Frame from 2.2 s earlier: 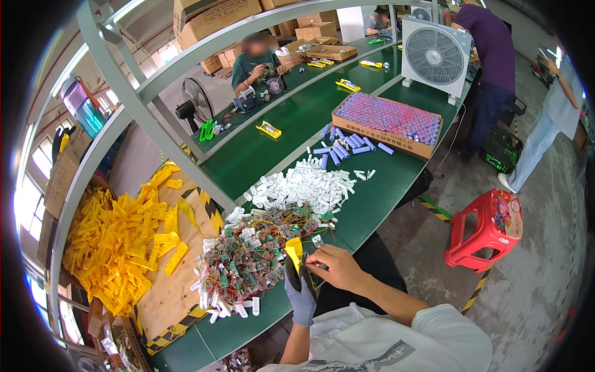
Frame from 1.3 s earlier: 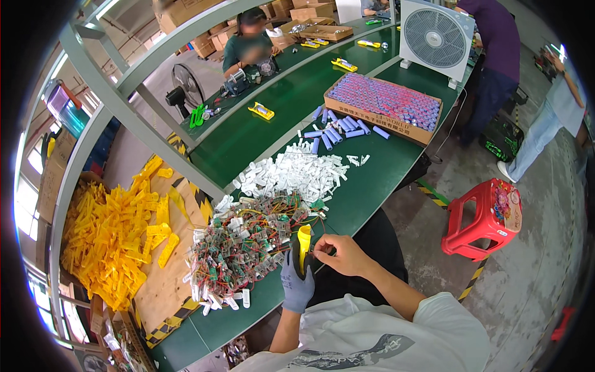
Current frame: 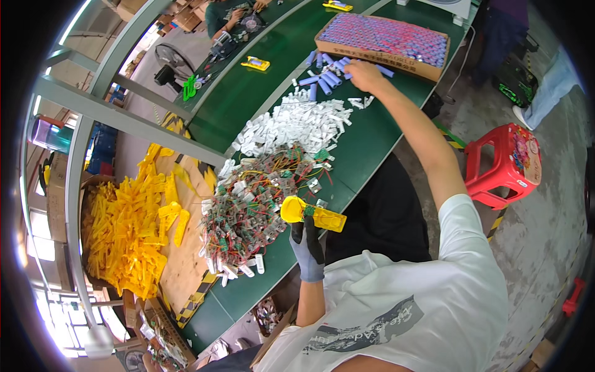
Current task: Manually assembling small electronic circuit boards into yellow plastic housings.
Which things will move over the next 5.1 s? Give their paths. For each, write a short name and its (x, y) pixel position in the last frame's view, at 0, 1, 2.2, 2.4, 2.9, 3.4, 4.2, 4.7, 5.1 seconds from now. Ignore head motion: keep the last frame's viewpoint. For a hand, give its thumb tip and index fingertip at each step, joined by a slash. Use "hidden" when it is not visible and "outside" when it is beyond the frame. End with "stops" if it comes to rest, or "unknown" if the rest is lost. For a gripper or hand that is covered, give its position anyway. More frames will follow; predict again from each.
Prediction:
yellow plastic housing: (312, 215) (311, 226) (298, 239) (295, 239) (298, 239) (304, 230) stops
purple cylindrical battery: hidden (359, 195) (301, 233) (299, 233) (302, 234) (304, 231) stops
small white plastic piece: hidden hidden hidden hidden hidden (337, 121) (338, 166) (322, 220) (323, 218)
left hand: (310, 222)/(303, 213) (308, 240)/(301, 226) (292, 244)/(287, 234) (292, 246)/(287, 236) (294, 248)/(287, 236) (297, 244)/(290, 233) (298, 243)/(291, 234) (300, 242)/(293, 232) (304, 244)/(294, 230)
right hand: (351, 77)/(347, 73) (353, 199)/(350, 184) (306, 239)/(300, 230) (307, 236)/(303, 230) (312, 236)/(305, 233) (338, 132)/(337, 127) (343, 167)/(345, 163) (323, 215)/(322, 212) (324, 215)/(317, 204)

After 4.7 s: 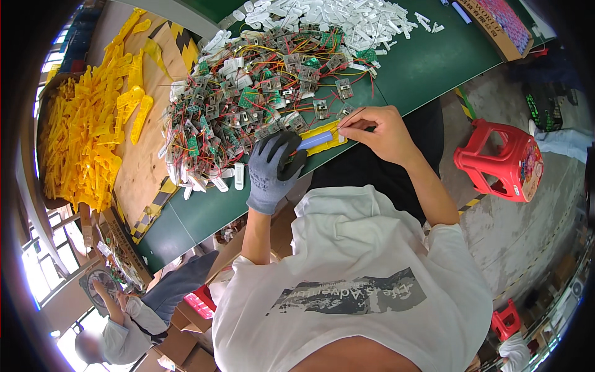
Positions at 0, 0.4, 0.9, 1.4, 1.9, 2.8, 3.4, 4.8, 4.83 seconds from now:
yellow plastic housing: (313, 142) (312, 143) (320, 139) (330, 119) (331, 131) stops
green circuit board with wires: hidden hidden (299, 135) (324, 101) (328, 122) (333, 124) (336, 124) (331, 122) (332, 121)
purple cylindrical battery: (315, 140) (315, 141) (334, 140) (332, 140) hidden hidden hidden hidden hidden
small white plastic piece: (341, 136) (341, 133) (368, 146) (339, 165) hidden hidden hidden hidden hidden
left hand: (300, 154)/(297, 140) (304, 157)/(299, 138) (309, 154)/(303, 128) (327, 105)/(305, 78) (335, 130)/(318, 100) (343, 132)/(329, 105) (346, 133)/(332, 106) (346, 128)/(328, 101) (346, 128)/(327, 101)
right hand: (345, 131)/(343, 125) (344, 129)/(339, 113) (360, 136)/(346, 128) (360, 161)/(354, 143) (450, 13)/(451, 9) (443, 16)/(443, 14) (444, 16)/(445, 15) (311, 5)/(320, 1) (319, 9)/(329, 5)

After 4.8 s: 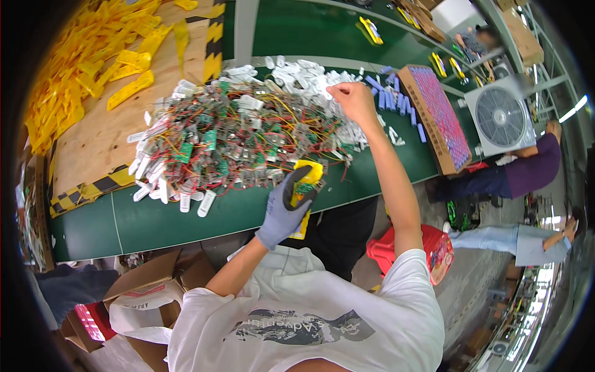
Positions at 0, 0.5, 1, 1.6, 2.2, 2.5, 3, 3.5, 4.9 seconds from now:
yellow plastic housing: (303, 195) (287, 195) (271, 196) (281, 197) (289, 199) (287, 200) (284, 200) (273, 184) (288, 31)
green circuit board with wires: (303, 188) (293, 185) (286, 186) (291, 186) (296, 190) (295, 191) (294, 193) (291, 177) hidden
white oval plastic cover: hidden (343, 170) (355, 164) (375, 192) stops
small white plastic switch slider: hidden hidden hidden (319, 196) (316, 193) (311, 193) (310, 195) (304, 181) hidden
left hand: (312, 197)/(307, 170) (298, 190)/(295, 167) (291, 191)/(287, 169) (297, 187)/(296, 176) (302, 194)/(302, 183) (300, 194)/(302, 185) (300, 195)/(302, 189) (296, 181)/(298, 168) (307, 18)/outside
right hand: (327, 94)/(334, 94) (346, 169)/(347, 168) (358, 169)/(360, 171) (310, 204)/(319, 190) (310, 202)/(314, 184) (307, 204)/(312, 184) (308, 203)/(313, 186) (315, 206)/(318, 180) (495, 284)/(491, 271)

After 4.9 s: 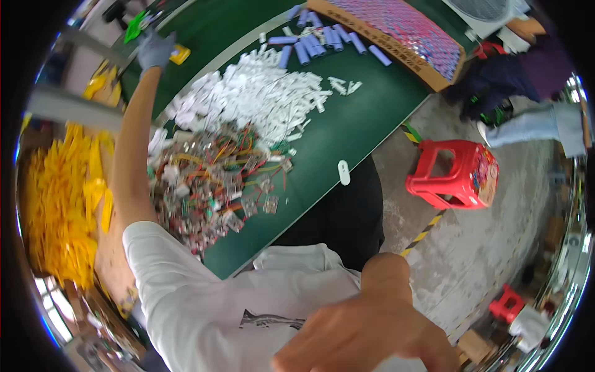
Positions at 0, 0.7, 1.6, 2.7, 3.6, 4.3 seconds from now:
yellow plastic housing: (177, 53) (179, 41) stops
white oval plastic cover: (344, 172) (341, 151) (265, 134) (219, 156) (311, 221) (270, 211)
yellow plastic housing: hidden hidden (121, 258) (225, 234) (264, 245) (242, 226)
green circuit board with wires: hidden hidden hidden (245, 183) (303, 264) (279, 233)
left hand: (174, 33)/(149, 29) (152, 295)/(143, 292) (128, 268)/(125, 262) (220, 252)/(240, 216) (268, 277)/(287, 230) (242, 239)/(251, 218)
right hand: outside (337, 151)/(341, 149) (259, 138)/(262, 124) (223, 169)/(226, 140) (320, 209)/(300, 212) (273, 220)/(260, 191)

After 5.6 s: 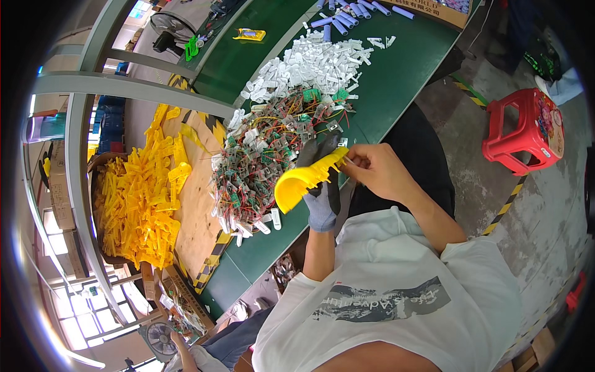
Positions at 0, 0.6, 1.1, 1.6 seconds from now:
yellow plastic housing: (310, 177) (263, 154) (249, 147) (341, 148)
green circuit board with wires: (349, 162) (359, 169) (359, 165) (355, 136)
left hand: (314, 162)/(296, 144) (284, 154)/(270, 145) (262, 146)/(253, 136) (333, 151)/(336, 132)
right hand: (343, 171)/(349, 171) (357, 183)/(344, 147) (366, 176)/(357, 149) (360, 125)/(349, 124)

